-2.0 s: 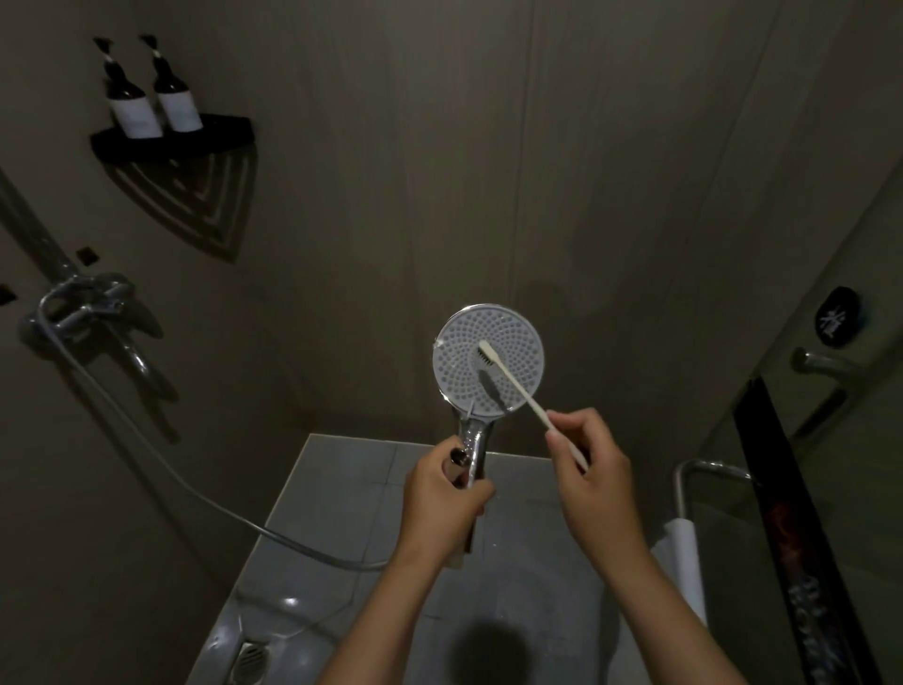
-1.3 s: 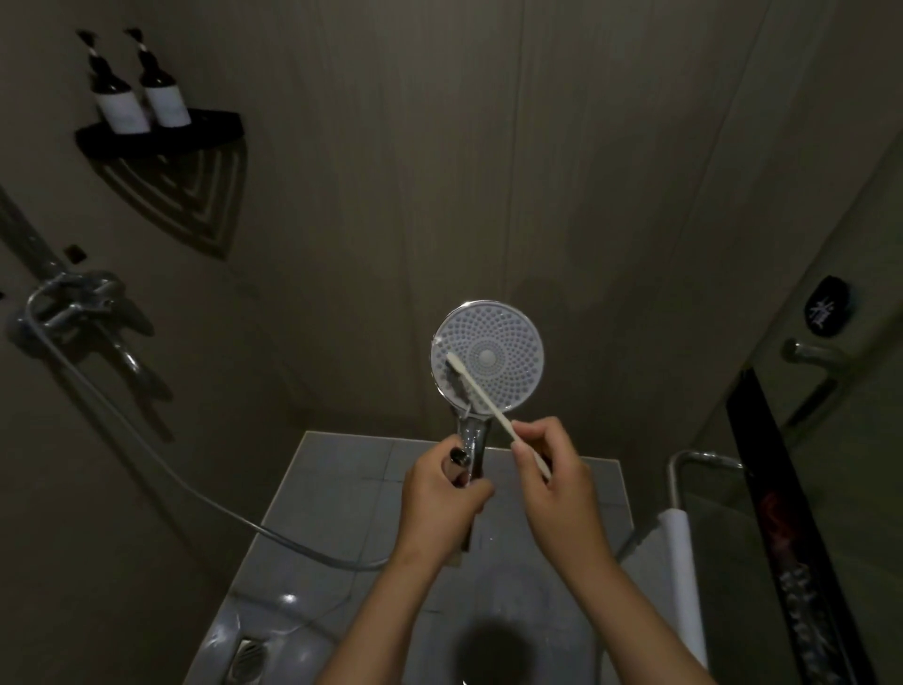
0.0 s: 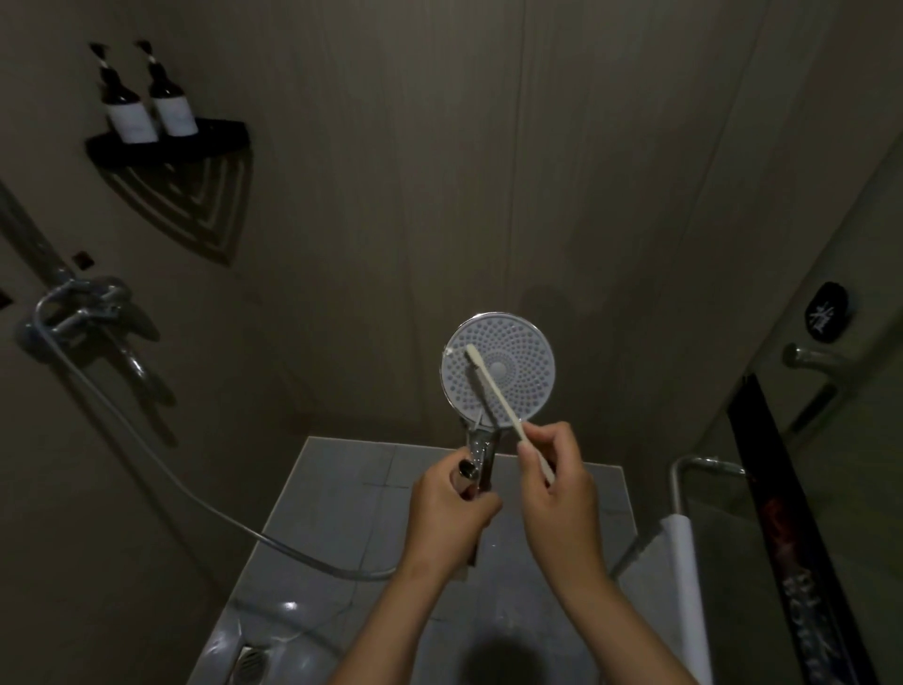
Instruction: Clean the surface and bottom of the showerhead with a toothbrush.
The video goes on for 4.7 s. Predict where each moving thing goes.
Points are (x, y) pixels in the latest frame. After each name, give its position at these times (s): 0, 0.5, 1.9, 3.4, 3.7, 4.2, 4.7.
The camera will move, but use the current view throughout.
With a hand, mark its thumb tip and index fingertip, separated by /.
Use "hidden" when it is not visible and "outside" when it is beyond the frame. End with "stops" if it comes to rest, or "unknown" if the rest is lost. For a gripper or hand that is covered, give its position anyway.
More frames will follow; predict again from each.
chrome handheld showerhead: (495, 394) (505, 401) (513, 401) (497, 398) (497, 396) (508, 390) (508, 395)
white toothbrush: (509, 414) (495, 417) (524, 392) (510, 428) (531, 414) (545, 397) (530, 397)
right hand: (519, 446)/(514, 446) (508, 453)/(500, 450) (539, 422)/(534, 416) (523, 453)/(520, 458) (540, 443)/(539, 448) (562, 425)/(556, 429) (547, 423)/(542, 422)

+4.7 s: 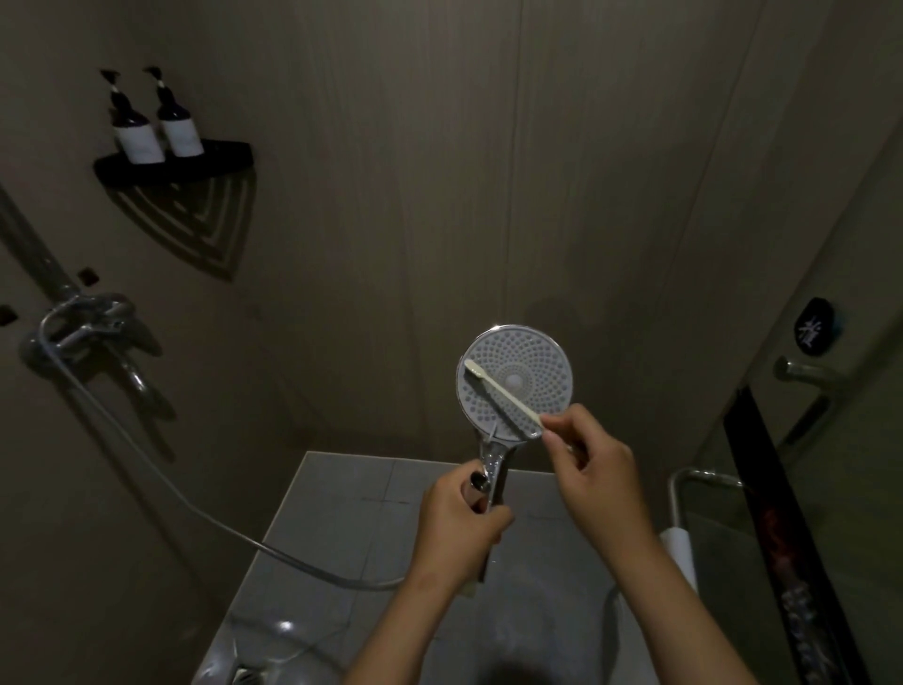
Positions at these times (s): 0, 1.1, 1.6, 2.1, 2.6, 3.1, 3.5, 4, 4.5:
chrome handheld showerhead: (506, 408) (509, 426) (486, 414) (489, 417) (479, 417) (477, 411) (488, 411) (494, 413) (469, 384)
white toothbrush: (528, 411) (532, 393) (537, 424) (540, 423) (541, 434) (546, 439) (530, 440) (544, 424) (537, 409)
left hand: (502, 514)/(500, 505) (498, 528)/(484, 521) (486, 514)/(480, 507) (489, 516)/(478, 512) (481, 514)/(472, 508) (482, 509)/(476, 505) (489, 511)/(483, 506) (492, 511)/(482, 506) (476, 451)/(469, 460)
right hand: (545, 436)/(539, 435) (551, 414)/(540, 408) (552, 448)/(543, 445) (553, 447)/(545, 447) (556, 458)/(551, 458) (558, 465)/(555, 466) (543, 463)/(541, 465) (556, 448)/(550, 447) (562, 435)/(551, 434)

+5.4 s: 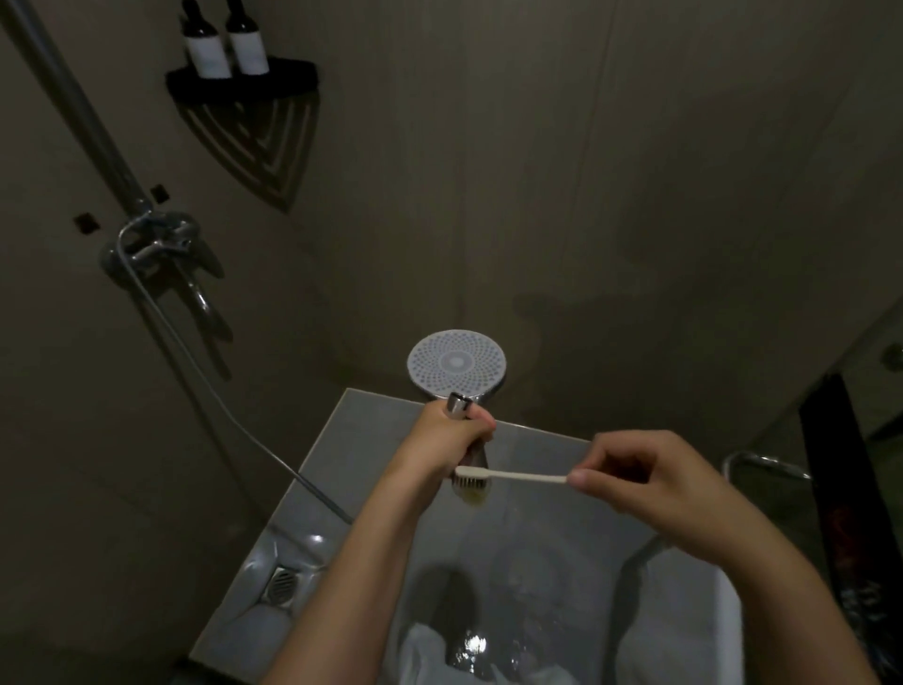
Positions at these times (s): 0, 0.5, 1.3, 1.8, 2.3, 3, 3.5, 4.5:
chrome handheld showerhead: (457, 376) (472, 372) (485, 378) (422, 354) (416, 353) (421, 362) (440, 373) (443, 369)
white toothbrush: (528, 477) (542, 475) (546, 482) (531, 425) (540, 439) (543, 435) (519, 439) (549, 422)
metal shower hose: (243, 431) (246, 432) (242, 434) (242, 430) (252, 422) (253, 433) (264, 430) (267, 431)
left hand: (485, 427)/(493, 424) (498, 425)/(504, 424) (508, 431)/(514, 429) (467, 369)/(463, 364) (465, 370)/(460, 365) (468, 371)/(463, 367) (467, 379)/(465, 384) (470, 375)/(464, 383)
right hand: (573, 481)/(570, 492) (579, 477)/(585, 488) (581, 482)/(587, 490) (573, 447)/(577, 465) (584, 452)/(594, 472) (587, 452)/(598, 469) (554, 455)/(572, 462) (588, 437)/(607, 441)

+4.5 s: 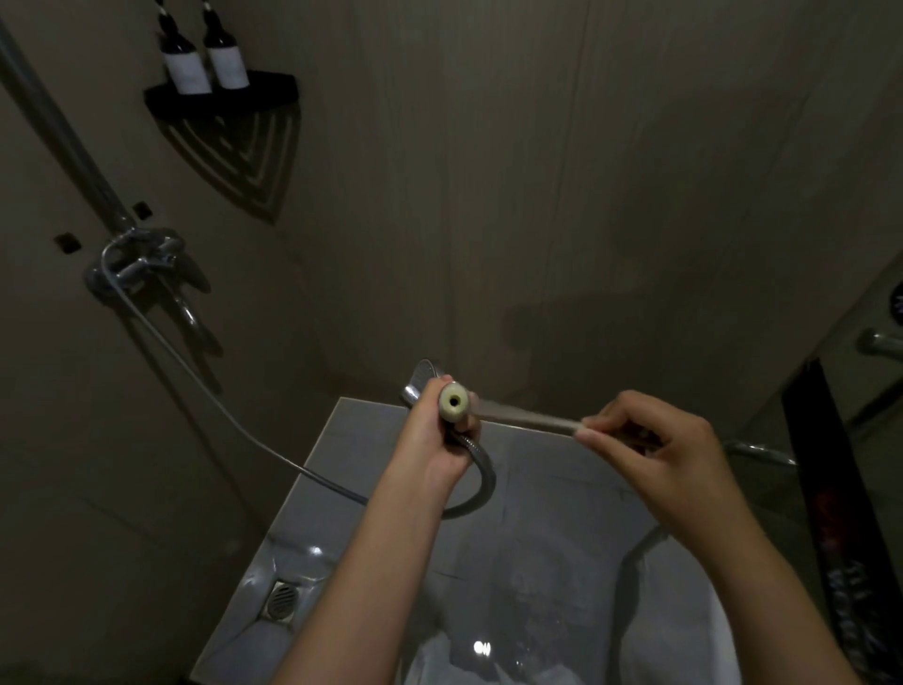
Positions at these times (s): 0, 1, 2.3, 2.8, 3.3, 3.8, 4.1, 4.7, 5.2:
chrome handheld showerhead: (432, 374) (503, 391) (452, 383) (453, 380) (456, 375) (460, 363) (451, 367) (455, 375) (430, 379)
white toothbrush: (536, 421) (539, 433) (529, 434) (530, 427) (536, 425) (533, 450) (537, 442) (543, 429) (536, 429)
left hand: (458, 379)/(453, 387) (511, 407)/(509, 403) (490, 395)/(480, 402) (489, 393)/(482, 402) (492, 389)/(486, 396) (495, 405)/(503, 399) (487, 405)/(496, 399) (490, 391)/(492, 390) (479, 403)/(474, 392)
right hand: (575, 434)/(594, 437) (596, 443)/(597, 439) (574, 444)/(579, 446) (576, 438)/(578, 435) (582, 433)/(586, 433) (574, 450)/(582, 456) (584, 448)/(586, 455) (587, 438)/(592, 436) (582, 445)/(578, 443)

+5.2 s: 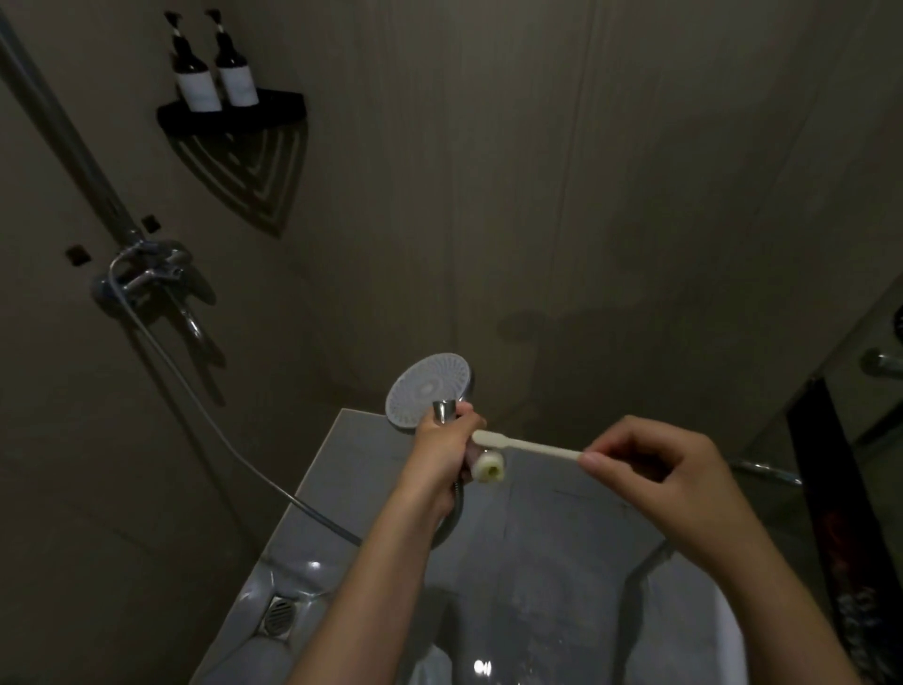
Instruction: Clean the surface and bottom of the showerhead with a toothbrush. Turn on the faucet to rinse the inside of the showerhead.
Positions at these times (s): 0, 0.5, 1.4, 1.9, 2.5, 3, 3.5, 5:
chrome handheld showerhead: (433, 395) (422, 342) (488, 323) (496, 323) (473, 301) (327, 282) (269, 306) (245, 346)
white toothbrush: (540, 449) (533, 401) (549, 420) (551, 419) (525, 384) (366, 334) (303, 338) (264, 363)
metal shower hose: (253, 469) (238, 460) (243, 442) (256, 421) (253, 397) (185, 356) (179, 360) (187, 384)
chrome faucet lever: (178, 271) (178, 271) (178, 271) (178, 271) (178, 271) (178, 271) (178, 271) (196, 282)
left hand: (482, 420)/(477, 408) (475, 396)/(431, 382) (528, 395)/(494, 371) (529, 377)/(507, 367) (505, 350)/(488, 342) (352, 316)/(344, 315) (283, 331)/(285, 335) (203, 318)/(204, 305)
right hand: (586, 466)/(582, 463) (550, 437)/(534, 447) (525, 436)/(521, 435) (523, 428)/(499, 414) (496, 385)/(476, 387) (339, 340)/(332, 341) (280, 349)/(281, 355) (252, 371)/(243, 379)

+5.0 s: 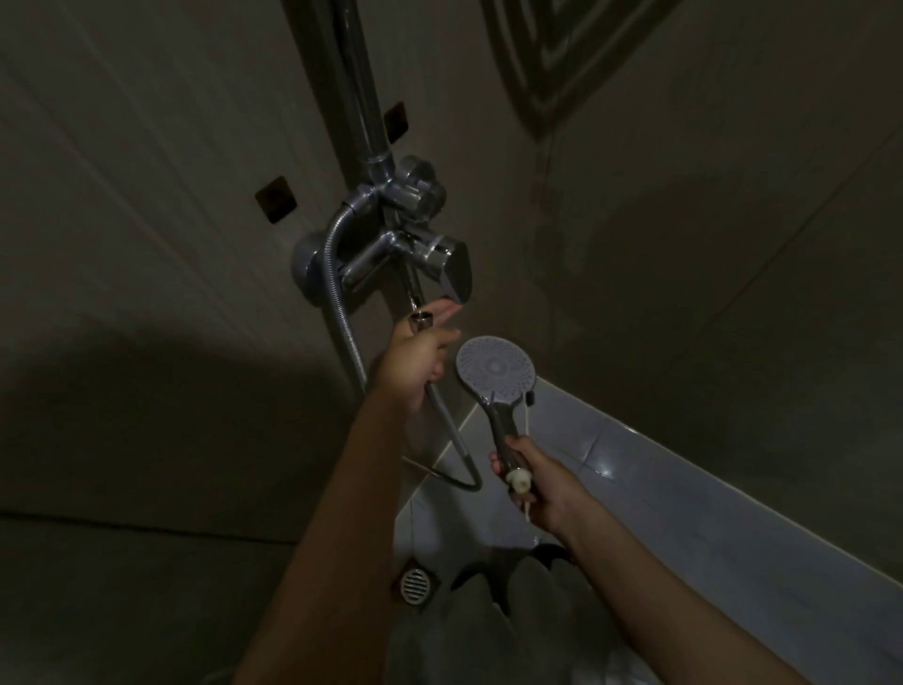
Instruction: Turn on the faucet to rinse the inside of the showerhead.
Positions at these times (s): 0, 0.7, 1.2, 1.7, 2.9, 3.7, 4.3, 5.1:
chrome handheld showerhead: (498, 387) (474, 393) (472, 393) (465, 389) (463, 412) (447, 378) (430, 398) (439, 415)
white toothbrush: (528, 434) (500, 436) (497, 435) (488, 428) (490, 456) (466, 413) (457, 438) (511, 456)
metal shower hose: (416, 465) (401, 456) (401, 461) (399, 461) (369, 434) (366, 429) (369, 435) (375, 435)
left hand: (450, 336)/(453, 306) (449, 332)/(462, 307) (451, 329)/(465, 306) (423, 354)/(437, 331) (444, 438)/(449, 448) (424, 434)/(429, 448) (439, 442)/(440, 462) (447, 458)/(454, 465)
right hand: (504, 440)/(492, 457) (475, 443)/(463, 457) (474, 444)/(463, 456) (470, 437)/(456, 453) (478, 469)/(466, 483) (455, 421)/(440, 438) (446, 446)/(431, 467) (496, 457)/(484, 474)

